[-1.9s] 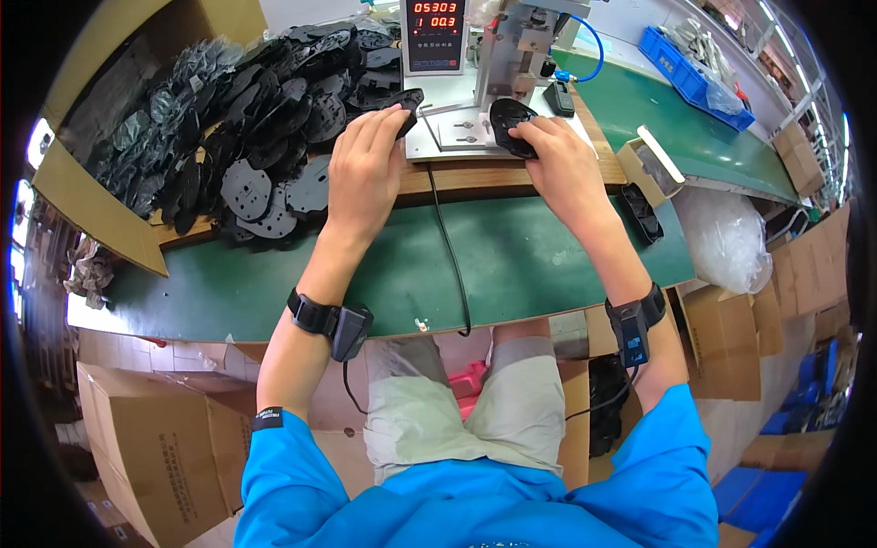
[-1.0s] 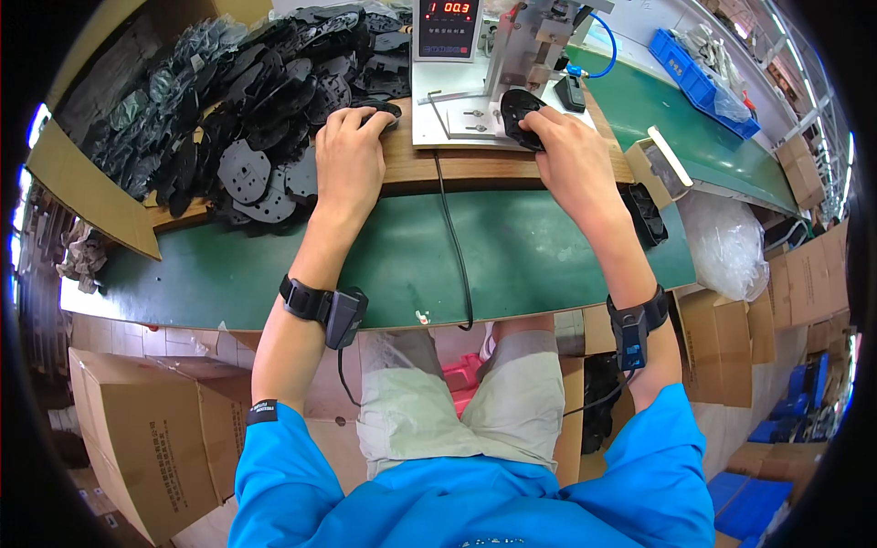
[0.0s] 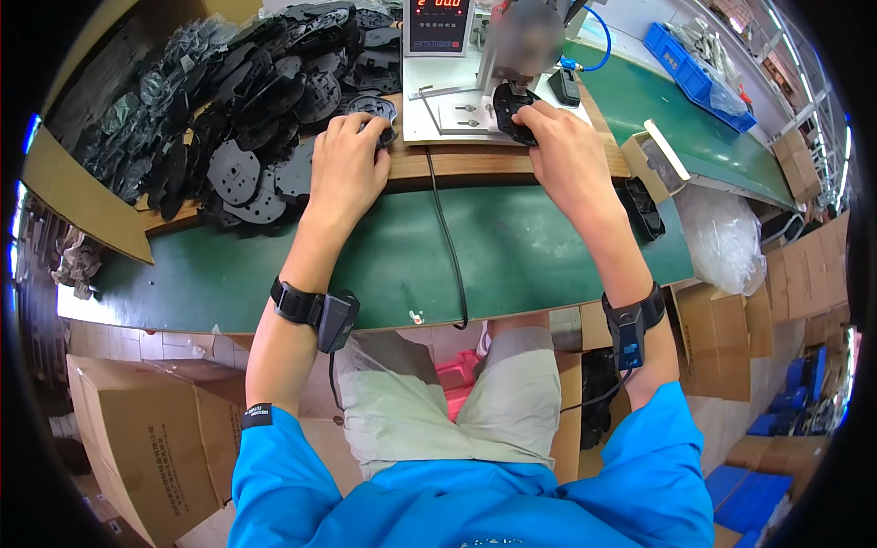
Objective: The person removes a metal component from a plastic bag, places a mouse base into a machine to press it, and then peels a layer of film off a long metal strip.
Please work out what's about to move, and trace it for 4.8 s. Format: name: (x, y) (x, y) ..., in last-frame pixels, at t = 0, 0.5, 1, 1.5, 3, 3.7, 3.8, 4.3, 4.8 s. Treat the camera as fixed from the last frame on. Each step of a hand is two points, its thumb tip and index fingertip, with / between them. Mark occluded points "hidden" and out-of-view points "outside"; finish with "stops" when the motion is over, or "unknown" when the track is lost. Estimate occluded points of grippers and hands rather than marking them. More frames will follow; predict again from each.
black plastic mouse base: (515, 112) (515, 111) (515, 113) (516, 112) (507, 217) (498, 220) stops
left hand: (376, 150)/(382, 125) (381, 152)/(384, 125) (381, 151)/(380, 126) (382, 151)/(381, 127) (431, 154)/(431, 119) (409, 154)/(421, 119) stops
right hand: (543, 138)/(527, 123) (543, 138)/(526, 124) (543, 137)/(526, 124) (543, 138)/(526, 123) (519, 251)/(512, 213) (507, 253)/(502, 219) (504, 253)/(501, 220) (653, 167)/(648, 155) (666, 159)/(665, 141)

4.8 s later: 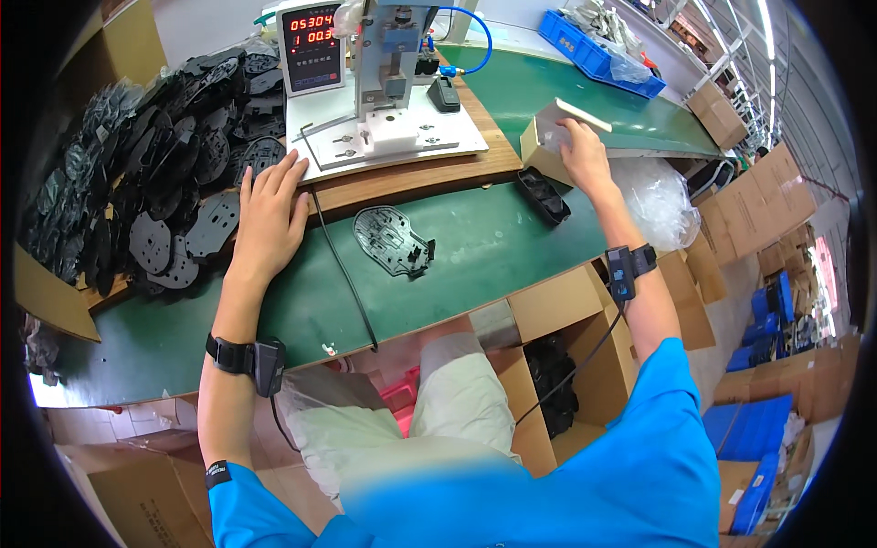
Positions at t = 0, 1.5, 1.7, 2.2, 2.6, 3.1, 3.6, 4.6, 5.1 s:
clear plastic bag: (555, 136) (574, 114) (555, 125) (362, 177) (350, 180) (355, 187) (363, 182) (360, 208) (362, 218)
small open cardboard box: (559, 144) (545, 139) (528, 148) stops
left hand: (299, 196)/(302, 160) (299, 193)/(305, 159) (294, 184)/(297, 156) (361, 209)/(359, 182) (335, 183)/(341, 162) (351, 204)/(354, 161) (354, 204)/(356, 178) (347, 203)/(350, 190) (345, 218)/(352, 201)
right hand: (563, 141)/(560, 123) (593, 108)/(592, 99) (574, 118)/(572, 110) (384, 166)/(384, 148) (384, 184)/(385, 166) (416, 175)/(407, 169) (416, 194)/(408, 165) (369, 207)/(360, 178) (366, 213)/(366, 188)

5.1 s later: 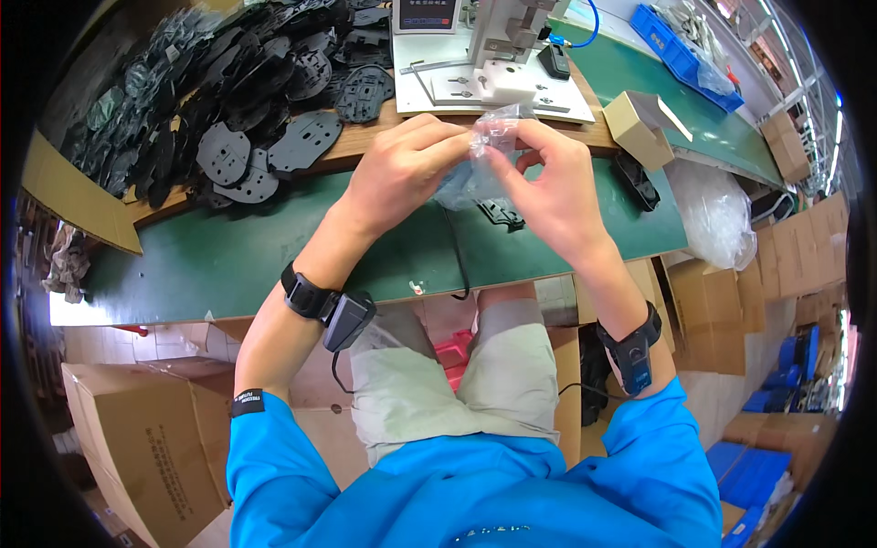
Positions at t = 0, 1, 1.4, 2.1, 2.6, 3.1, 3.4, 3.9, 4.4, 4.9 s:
clear plastic bag: (482, 158) (488, 130) (496, 157) (477, 170) (492, 174) (484, 171) (484, 156) (491, 173) (463, 154) (456, 129)
long metal strip: hidden (496, 147) (496, 169) (475, 178) (508, 165) (510, 157) (504, 160) (520, 182) (618, 143) (625, 202)
left hand: (459, 156)/(472, 139) (455, 134)/(457, 119) (478, 175)/(491, 150) (475, 165)/(467, 144) (483, 169)/(492, 153) (481, 150)/(504, 143) (472, 138)/(474, 134) (490, 146)/(500, 147) (454, 126)/(473, 133) (429, 119)/(452, 106)
right hand: (487, 154)/(489, 129) (532, 135)/(528, 105) (521, 140)/(515, 117) (498, 167)/(493, 137) (533, 145)/(531, 115) (543, 134)/(543, 114) (532, 146)/(519, 133) (543, 174)/(532, 167) (645, 142)/(632, 133) (658, 188)/(639, 164)

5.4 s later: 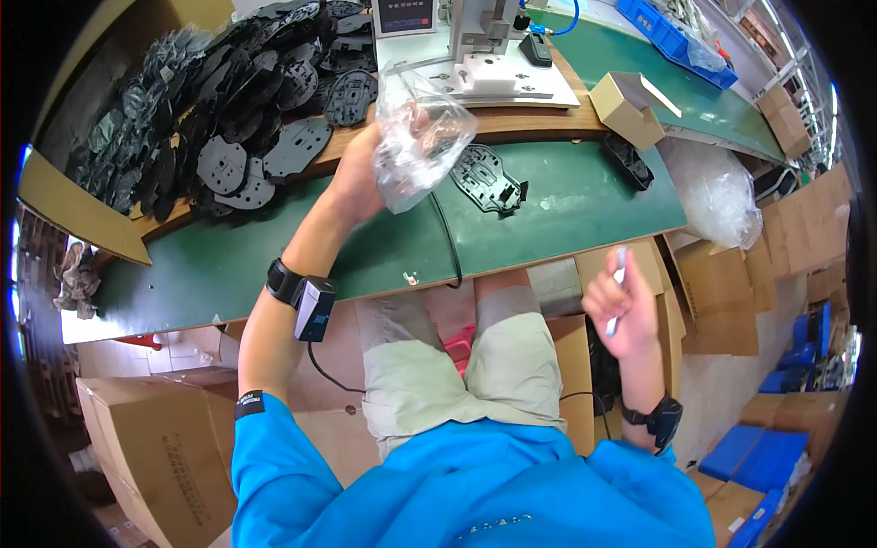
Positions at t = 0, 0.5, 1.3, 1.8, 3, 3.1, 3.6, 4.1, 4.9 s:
clear plastic bag: (419, 140) (512, 143) (666, 124) (672, 130) hidden hidden hidden hidden hidden
long metal strip: (617, 290) (520, 355) (518, 357) (512, 359) (522, 331) (495, 341) (450, 356) (445, 359) (470, 337)
left hand: (391, 107)/(419, 108) (474, 109)/(481, 113) (645, 102)/(640, 93) (648, 114)/(638, 103) (497, 340)/(496, 317) (476, 357)/(473, 332) (448, 367)/(442, 349) (441, 370)/(436, 350) (405, 336)/(401, 327)
right hand: (629, 251)/(615, 272) (522, 325)/(517, 344) (519, 326)/(514, 346) (512, 328)/(507, 347) (518, 343)/(516, 320) (494, 355)/(494, 335) (451, 367)/(455, 352) (444, 370)/(448, 357) (503, 330)/(508, 312)

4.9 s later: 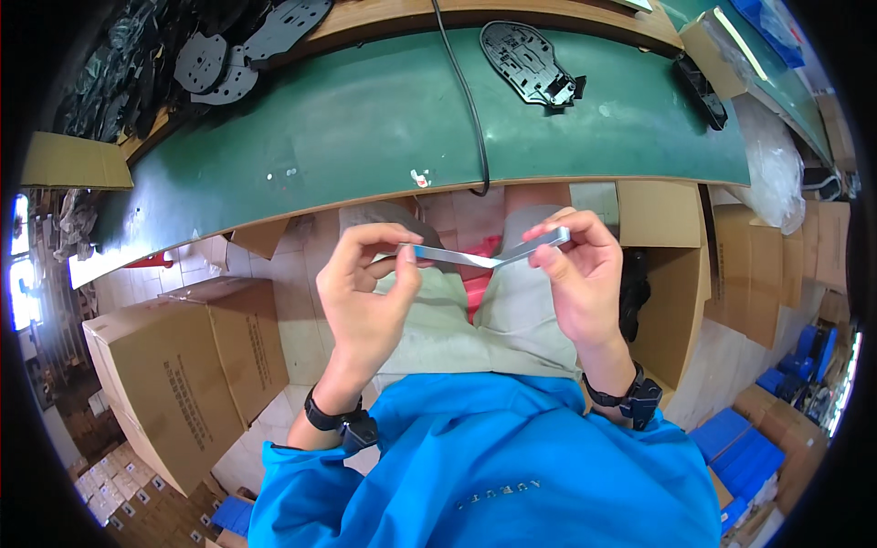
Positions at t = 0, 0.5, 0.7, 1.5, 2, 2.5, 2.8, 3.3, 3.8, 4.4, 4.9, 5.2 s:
long metal strip: (491, 259) (541, 240) (548, 241) (520, 238) (506, 264) (531, 202) (552, 217) (723, 207) hidden hidden hidden hidden
left hand: (408, 248)/(403, 236) (486, 281)/(492, 257) (495, 276)/(496, 255) (487, 280)/(484, 268) (479, 296)/(476, 278) (412, 244)/(417, 230) (381, 213)/(394, 194) (538, 153)/(558, 129) outside outside stops
right hand: (534, 256)/(544, 233) (569, 238)/(572, 215) (573, 240)/(575, 219) (505, 260)/(509, 248) (496, 277)/(506, 271) (546, 270)/(547, 250) (629, 243)/(638, 215) (683, 185)/(661, 163) unknown

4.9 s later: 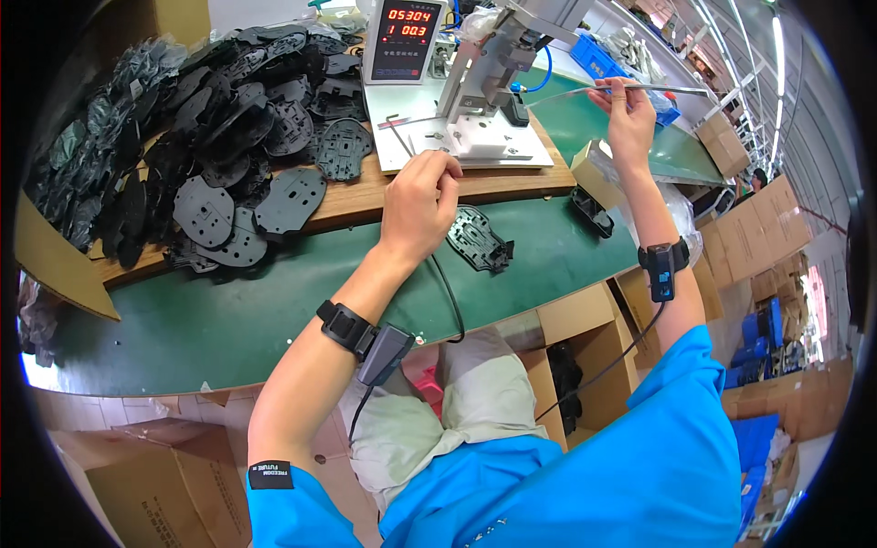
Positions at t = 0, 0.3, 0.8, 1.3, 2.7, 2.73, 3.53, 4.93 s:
long metal strip: (617, 88) (608, 87) (616, 134) (607, 165) (595, 135) (593, 138) (583, 77) (587, 89)
left hand: (445, 173)/(452, 173) (441, 171)/(447, 171) (436, 170)/(443, 170) (433, 173)/(441, 173) (646, 126)/(641, 113) (652, 124)/(646, 111) (615, 80)/(613, 72) (638, 74)/(633, 67)
right hand: (615, 78)/(605, 79) (601, 79)/(593, 80) (636, 84)/(653, 65) (624, 116)/(608, 95) (567, 158)/(560, 149) (564, 161)/(561, 152) (548, 93)/(542, 88) (558, 100)/(550, 94)

